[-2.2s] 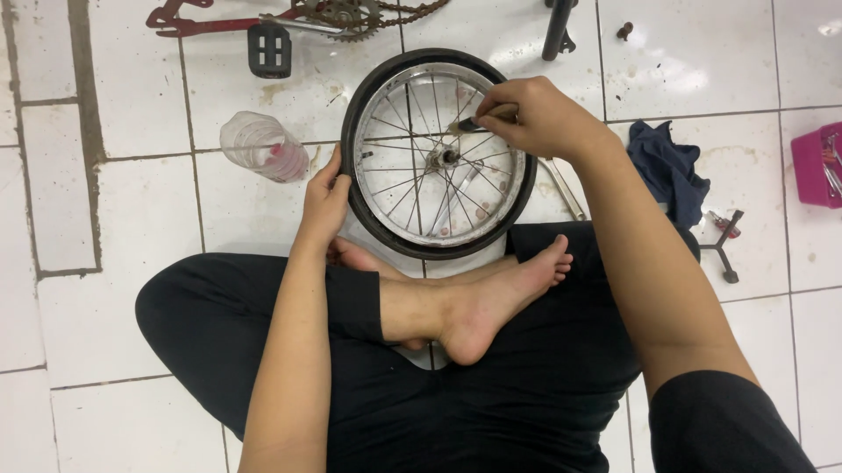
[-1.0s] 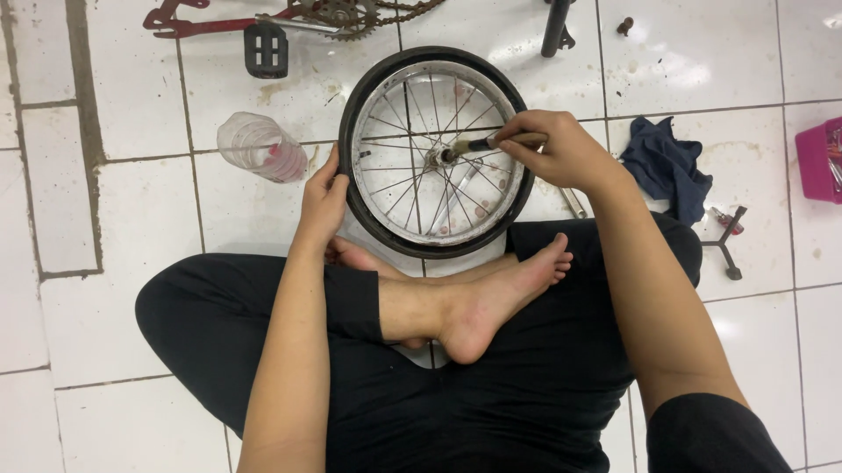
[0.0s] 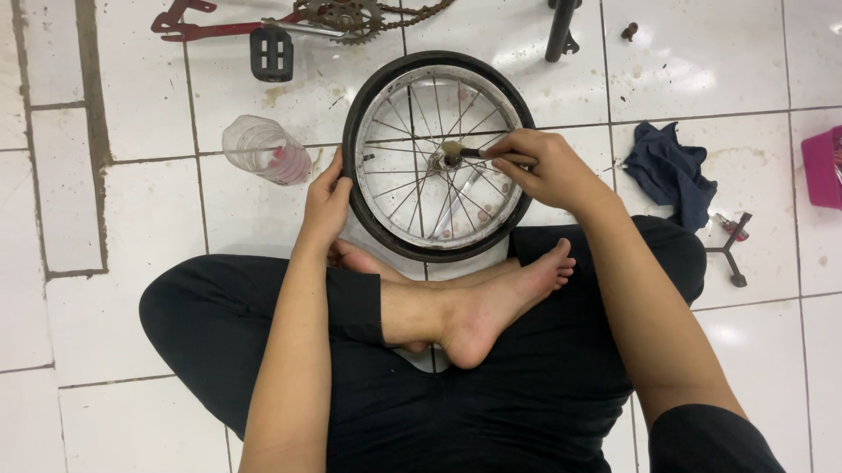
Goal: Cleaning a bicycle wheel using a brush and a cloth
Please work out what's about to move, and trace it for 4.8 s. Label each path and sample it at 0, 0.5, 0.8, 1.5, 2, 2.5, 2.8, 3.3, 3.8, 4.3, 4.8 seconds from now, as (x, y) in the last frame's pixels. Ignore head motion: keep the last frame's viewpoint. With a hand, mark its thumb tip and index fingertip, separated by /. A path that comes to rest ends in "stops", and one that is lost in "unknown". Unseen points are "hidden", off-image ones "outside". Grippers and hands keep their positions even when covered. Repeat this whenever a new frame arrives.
small bicycle wheel: (441, 156) (438, 156) (441, 158) (442, 160) (430, 164) (414, 153) (423, 148) (430, 148) (435, 154) stops
wooden-handled paintbrush: (489, 155) (487, 153) (489, 192) (450, 194) (257, 122) (365, 138) (372, 152) (396, 198) (430, 231) (480, 223) (535, 185)
right hand: (491, 164)/(487, 154) (490, 163)/(486, 153) (491, 193)/(487, 185) (456, 204)/(449, 193) (251, 113)/(260, 118) (361, 144)/(357, 137) (375, 161)/(369, 159) (398, 200)/(393, 196) (422, 233)/(425, 231) (477, 225)/(474, 219) (533, 184)/(534, 182)

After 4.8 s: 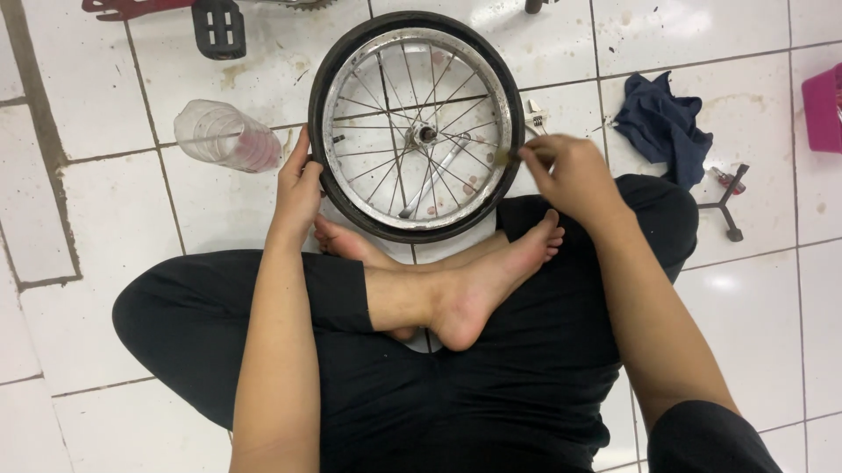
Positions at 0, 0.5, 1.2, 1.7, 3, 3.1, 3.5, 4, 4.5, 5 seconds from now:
wooden-handled paintbrush: (524, 155) (527, 119) (518, 172) (534, 127) (505, 74) (521, 89) (533, 142) (486, 209) (354, 149) (366, 149)
right hand: (522, 154)/(523, 151) (521, 119)/(522, 116) (509, 175)/(511, 171) (523, 129)/(525, 124) (499, 79)/(502, 75) (514, 92)/(520, 92) (521, 144)/(525, 143) (480, 209)/(480, 208) (350, 151)/(344, 146) (367, 152)/(361, 151)

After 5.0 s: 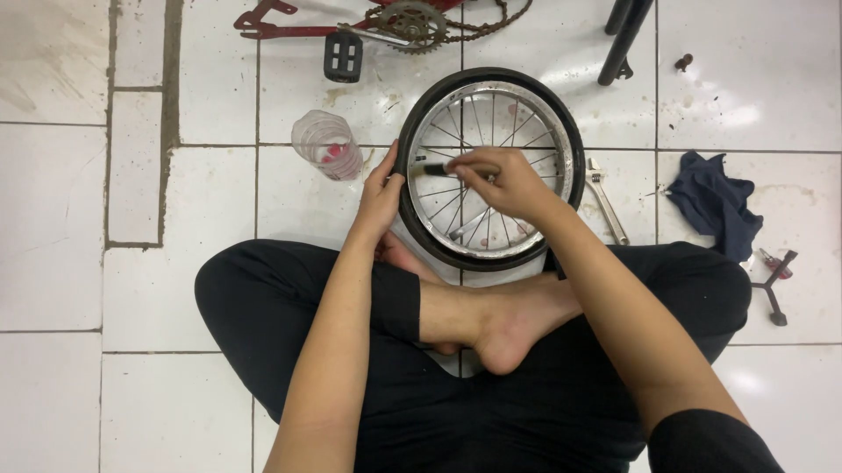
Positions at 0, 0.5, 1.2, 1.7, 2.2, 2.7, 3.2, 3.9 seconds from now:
wooden-handled paintbrush: (454, 169) (482, 116) (505, 108) (449, 170) (489, 247) (555, 231) (597, 163) (533, 168)
right hand: (454, 172)/(448, 171) (485, 121)/(481, 113) (505, 109)/(503, 105) (448, 174)/(446, 169) (492, 247)/(491, 243) (556, 232)/(556, 231) (597, 171)/(599, 162) (540, 168)/(534, 158)

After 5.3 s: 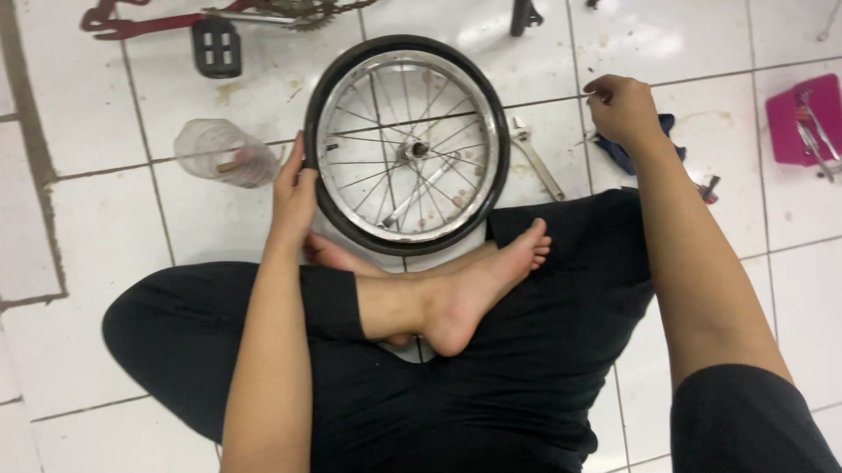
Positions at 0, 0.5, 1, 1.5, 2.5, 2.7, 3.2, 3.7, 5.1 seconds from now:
small bicycle wheel: (407, 145) (399, 139) (397, 136) (393, 134) stops
dark blue cloth: (631, 147) (623, 90) (495, 138) (370, 151) (370, 159) (379, 169) (387, 176) (389, 171) (357, 151)
left hand: (311, 169)/(302, 135) (302, 165)/(290, 129) (288, 126)/(286, 109) (283, 131)/(282, 107) (284, 134)/(280, 108) (285, 136)/(280, 111) (287, 141)/(282, 117) stops
right hand: (596, 98)/(585, 94) (652, 68)/(647, 70) (467, 101)/(466, 89) (309, 106)/(303, 91) (308, 126)/(302, 106) (314, 169)/(304, 148) (323, 170)/(306, 145) (326, 159)/(309, 125) (333, 105)/(343, 59)

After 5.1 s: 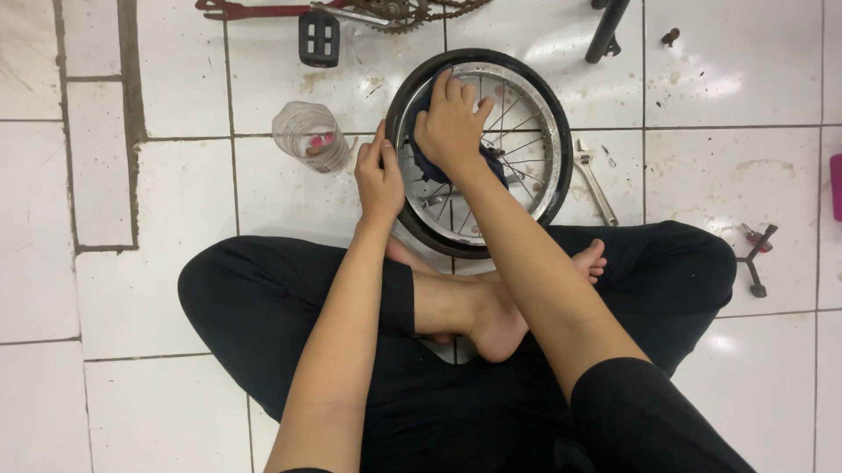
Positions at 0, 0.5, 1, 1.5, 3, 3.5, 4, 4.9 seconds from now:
dark blue cloth: (454, 160) (472, 196) (487, 214) (514, 217) (558, 198) (560, 181) (551, 207) (561, 75)
left hand: (384, 143)/(382, 119) (383, 141)/(383, 117) (388, 132)/(383, 117) (390, 130)/(385, 116) (397, 128)/(389, 113) (396, 127)/(388, 113) (396, 130)/(389, 114) (399, 134)/(389, 116)
right hand: (428, 114)/(445, 73) (422, 225)/(405, 197) (470, 261)/(453, 241) (482, 267)/(463, 240) (546, 202)/(547, 195) (554, 187)/(555, 182) (547, 209)/(547, 203) (509, 83)/(500, 78)

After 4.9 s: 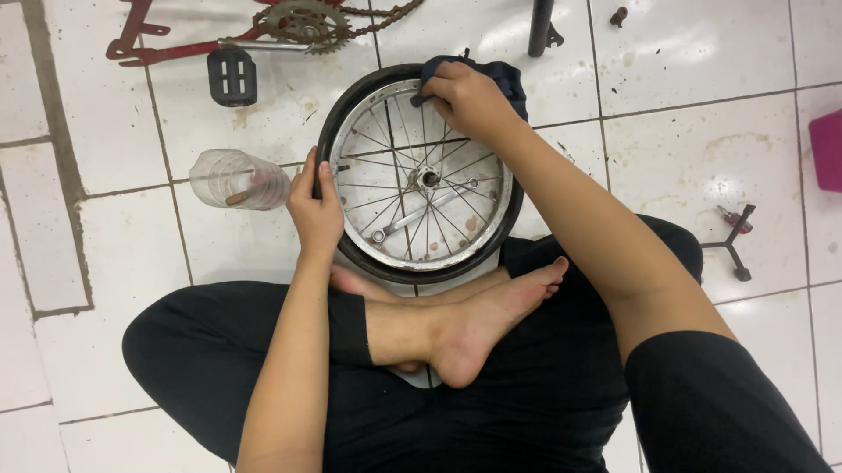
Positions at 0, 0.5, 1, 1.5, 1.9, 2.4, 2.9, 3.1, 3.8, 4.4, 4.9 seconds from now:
dark blue cloth: (489, 81) (533, 140) (506, 244) (463, 149) (448, 119) (533, 156) (484, 89) (473, 84) (534, 158) (523, 233) (386, 282)
right hand: (437, 96)/(427, 92) (504, 173)/(502, 164) (491, 241)/(482, 238) (375, 106)/(367, 100) (432, 82)/(426, 74) (526, 122)/(525, 119) (421, 101)/(404, 80) (456, 115)/(418, 103) (518, 184)/(497, 166) (485, 257)/(487, 262) (374, 252)/(361, 238)

